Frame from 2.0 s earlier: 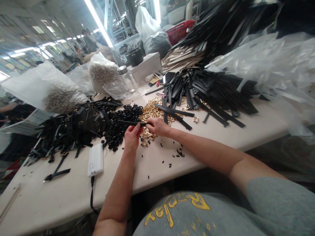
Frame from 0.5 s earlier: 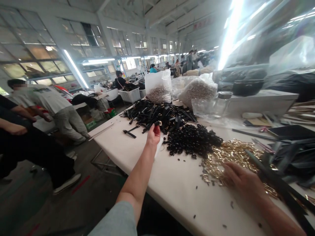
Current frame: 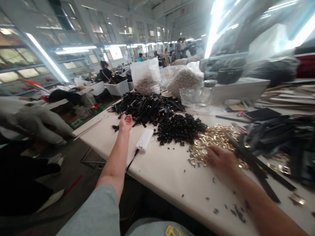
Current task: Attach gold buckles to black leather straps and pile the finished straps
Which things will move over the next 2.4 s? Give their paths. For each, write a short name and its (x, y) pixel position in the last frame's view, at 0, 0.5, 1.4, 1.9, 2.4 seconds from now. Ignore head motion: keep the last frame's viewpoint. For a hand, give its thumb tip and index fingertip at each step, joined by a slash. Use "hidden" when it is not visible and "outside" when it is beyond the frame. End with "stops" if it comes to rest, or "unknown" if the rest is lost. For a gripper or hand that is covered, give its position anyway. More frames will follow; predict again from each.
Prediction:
black leather strap: (252, 164) (252, 164) (264, 157) (261, 154) (216, 151)
left hand: (124, 115)/(127, 114) (189, 134)/(185, 127) (201, 143)/(198, 136) (202, 144)/(199, 138) (201, 141)/(197, 136)
right hand: (206, 149)/(205, 150) (210, 147)/(210, 149) (247, 150)/(252, 147) (252, 147)/(250, 147) (211, 146)/(207, 144)

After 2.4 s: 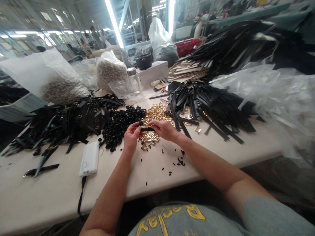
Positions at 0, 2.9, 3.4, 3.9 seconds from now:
black leather strap: (153, 129) (145, 128) (144, 131) (147, 132)
left hand: (142, 127)/(139, 124) (148, 128)/(145, 128) (147, 129)/(145, 130) (146, 130)/(145, 132)

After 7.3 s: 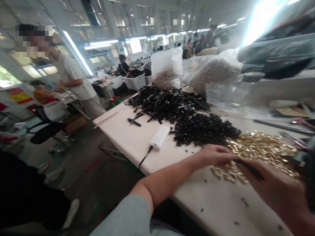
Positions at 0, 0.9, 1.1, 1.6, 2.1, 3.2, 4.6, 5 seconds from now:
black leather strap: (252, 169) (259, 169) (257, 169) (256, 171) (254, 171) (247, 170) (259, 173) (259, 171)
small black keeper loop: hidden hidden hidden (204, 149) (227, 154) (237, 163) hidden hidden
left hand: (245, 159)/(233, 159) (201, 138)/(197, 138) (198, 142)/(196, 142) (203, 151)/(202, 151) (229, 152)/(219, 149) (245, 165)/(232, 160) (228, 151)/(219, 152) (193, 135)/(190, 134)
right hand: (240, 164)/(240, 161) (248, 163)/(252, 170) (247, 163)/(252, 170) (242, 163)/(248, 170) (241, 161)/(246, 167) (239, 161)/(239, 167) (248, 162)/(245, 164) (248, 164)/(247, 166)

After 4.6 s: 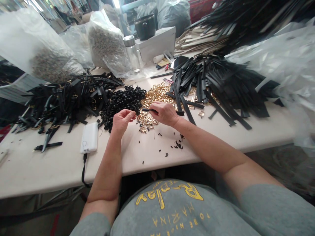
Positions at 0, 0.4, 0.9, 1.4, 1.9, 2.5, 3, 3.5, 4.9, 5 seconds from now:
gold buckle: hidden hidden hidden hidden hidden (138, 124) (133, 108) (137, 107) (138, 112) (138, 112)
left hand: (136, 111)/(135, 115) (111, 115)/(111, 115) (111, 133)/(109, 131) (113, 131)/(112, 128) (143, 132)/(143, 130) (138, 126)/(141, 122) (133, 109)/(133, 107) (135, 112)/(137, 108) (137, 109)/(136, 107) (137, 109)/(135, 108)
right hand: (150, 110)/(151, 112) (151, 111)/(153, 112) (151, 111)/(153, 112) (151, 112)/(153, 112) (151, 112)/(152, 112) (150, 112)/(152, 112) (150, 111)/(152, 111) (150, 111)/(152, 111) (147, 116)/(147, 116) (147, 116)/(147, 116)

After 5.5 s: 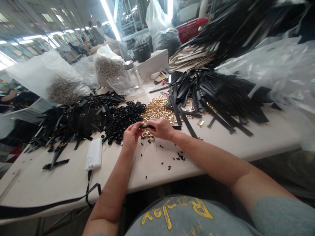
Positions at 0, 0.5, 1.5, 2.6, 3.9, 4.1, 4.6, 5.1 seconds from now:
black leather strap: (155, 127) (156, 126) (152, 126) (150, 126) (153, 127) (151, 128) (153, 127) (141, 118)
gold buckle: (142, 125) (144, 123) (144, 125) (143, 125) (149, 127) (147, 127) (148, 130) (143, 127)
left hand: (139, 123)/(139, 123) (143, 125)/(142, 124) (143, 126)/(142, 126) (141, 124)/(140, 126) (148, 128)/(148, 123) (148, 129)/(147, 127) (148, 133)/(147, 133) (141, 126)/(142, 127)

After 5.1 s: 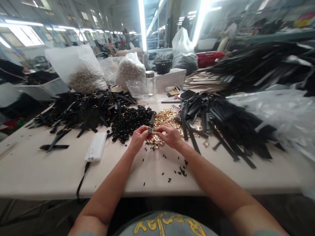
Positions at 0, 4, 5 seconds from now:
black leather strap: (152, 124) (145, 126) (152, 116)
gold buckle: (152, 132) (155, 132) (161, 126)
left hand: (151, 131)/(151, 133) (142, 124)/(142, 125) (140, 132)/(139, 131)

